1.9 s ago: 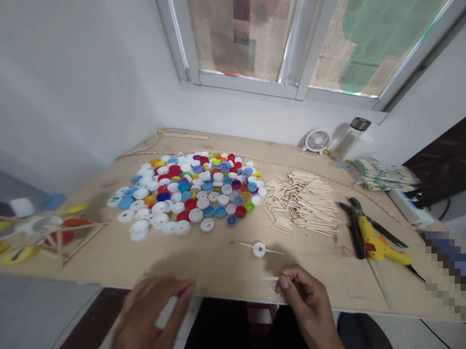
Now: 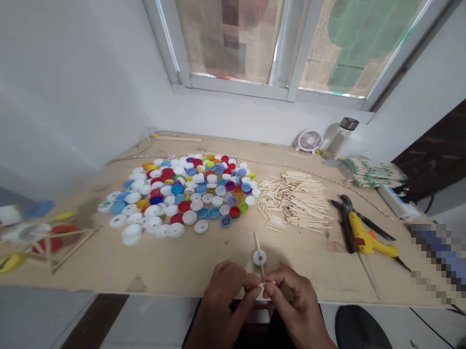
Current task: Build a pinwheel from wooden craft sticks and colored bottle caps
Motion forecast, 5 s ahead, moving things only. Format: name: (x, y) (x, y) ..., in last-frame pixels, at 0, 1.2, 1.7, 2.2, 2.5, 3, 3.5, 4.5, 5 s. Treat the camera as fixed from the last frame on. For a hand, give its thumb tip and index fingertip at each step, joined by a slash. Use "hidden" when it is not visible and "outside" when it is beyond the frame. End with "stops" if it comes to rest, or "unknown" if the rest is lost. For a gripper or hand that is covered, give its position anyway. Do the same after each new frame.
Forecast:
yellow hot glue gun: (366, 238) (362, 234) (339, 254) (290, 295) (288, 294) (288, 295) (285, 294) (291, 289) (315, 268)
short wooden stick: (263, 285) (242, 261) (236, 258) (244, 262) (245, 263) (247, 264) (246, 264) (243, 267) (247, 258)
left hand: (257, 288)/(259, 296) (241, 265)/(240, 274) (235, 263)/(237, 263) (242, 264)/(247, 268) (244, 266)/(247, 269) (244, 267)/(248, 271) (246, 267)/(248, 271) (242, 267)/(246, 273) (241, 265)/(243, 267)
right hand: (266, 284)/(260, 293) (374, 248)/(368, 232) unknown

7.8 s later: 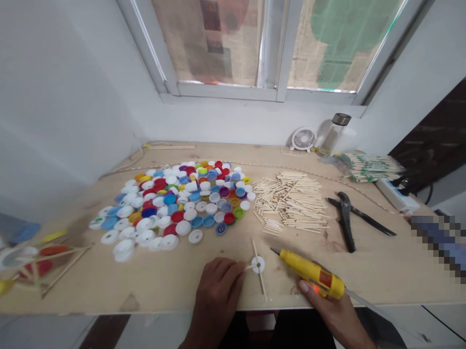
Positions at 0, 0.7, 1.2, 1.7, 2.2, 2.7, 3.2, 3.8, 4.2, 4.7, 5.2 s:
yellow hot glue gun: (312, 272) (326, 267) (329, 268) (327, 268) (328, 268) (329, 268) (330, 269) (306, 296) (292, 295) (293, 292) (296, 291)
short wooden stick: hidden hidden hidden hidden hidden hidden (259, 206) (247, 258) stops
left hand: (239, 273)/(246, 269) (228, 279)/(234, 270) (197, 251)/(203, 245) (212, 235)/(215, 234) (256, 220)/(257, 225) (255, 219)/(255, 224) (251, 216)/(259, 216) (241, 265)/(239, 267) (243, 267)/(244, 268) (239, 269)/(241, 269) (240, 270)/(241, 270)
right hand: (302, 281)/(303, 270) (312, 276)/(311, 271) (316, 273)/(314, 269) (315, 274)/(312, 269) (317, 276)/(312, 269) (316, 276)/(313, 272) (316, 275)/(314, 272) (292, 303)/(296, 307) (281, 299)/(288, 308) stops

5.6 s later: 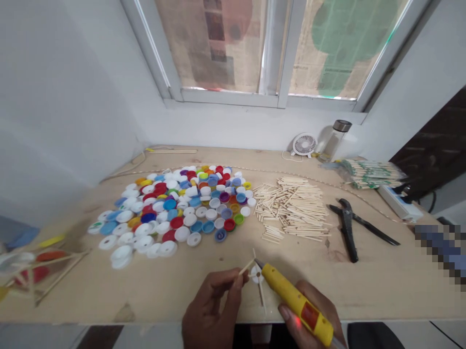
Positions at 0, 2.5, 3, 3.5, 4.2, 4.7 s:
yellow hot glue gun: (296, 302) (365, 243) stops
short wooden stick: (243, 278) (243, 278) (247, 277) (249, 272) stops
short wooden stick: (246, 267) (274, 291) (273, 269) (267, 268) stops
left hand: (242, 280)/(241, 279) (270, 301)/(271, 296) (244, 282)/(253, 268) (248, 274)/(256, 268) stops
right hand: (282, 309)/(292, 322) (272, 298)/(266, 301) (276, 271)/(275, 280) (271, 267)/(270, 275) stops

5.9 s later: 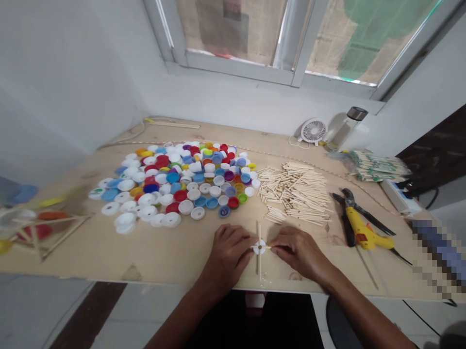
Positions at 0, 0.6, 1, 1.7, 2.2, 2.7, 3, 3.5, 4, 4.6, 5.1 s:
short wooden stick: (252, 247) (251, 247) (251, 246) (251, 246) (255, 264) (267, 272) (269, 268) stops
short wooden stick: (269, 247) (273, 246) (273, 246) (273, 246) (267, 238) (260, 238) (254, 237) stops
left hand: (251, 249)/(260, 245) (246, 259)/(259, 244) (253, 266)/(264, 247) (250, 263)/(264, 246) (241, 280)/(254, 270) (238, 270)/(248, 258) (236, 276)/(250, 271) (241, 274)/(252, 266) (243, 269)/(254, 263) (243, 272)/(251, 265) (240, 281)/(247, 270)
right hand: (274, 246)/(269, 252) (288, 251)/(281, 244) (298, 252)/(291, 248) (297, 253)/(291, 250) (309, 255)/(303, 249) (286, 281)/(281, 266) (275, 277)/(270, 263) (295, 233)/(289, 231) (281, 222)/(282, 226) (286, 224)/(284, 226) (298, 247)/(300, 256)

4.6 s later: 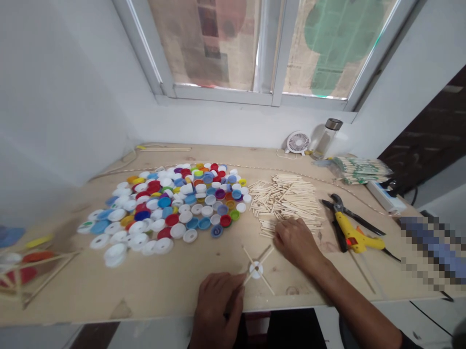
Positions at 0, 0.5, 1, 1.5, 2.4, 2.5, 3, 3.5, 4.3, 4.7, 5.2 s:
yellow hot glue gun: (354, 235) (354, 235) (354, 235) (354, 235) (354, 235) (354, 235) (351, 233) (364, 249) (277, 304) (279, 302) (281, 300)
short wooden stick: hidden (278, 253) (235, 288) (244, 267) (245, 267) (247, 268) (241, 260) (231, 260) (240, 264) stops
short wooden stick: hidden (281, 252) (261, 283) (271, 269) stops
left hand: (237, 293)/(245, 283) (234, 302)/(240, 289) (233, 286)/(243, 293) (239, 270)/(243, 271) (240, 268)/(246, 267) (241, 268)/(246, 267) (236, 268)/(240, 263) (229, 264)/(234, 260) (234, 273)/(238, 273) stops
right hand: (279, 236)/(277, 238) (290, 259)/(292, 268) (267, 294)/(271, 305) (281, 268)/(282, 277) (336, 252)/(328, 246) (353, 249)/(348, 240) (364, 242)/(353, 225) (354, 258)/(340, 249) (275, 314)/(279, 310) (279, 310)/(283, 312) (281, 307)/(284, 310)

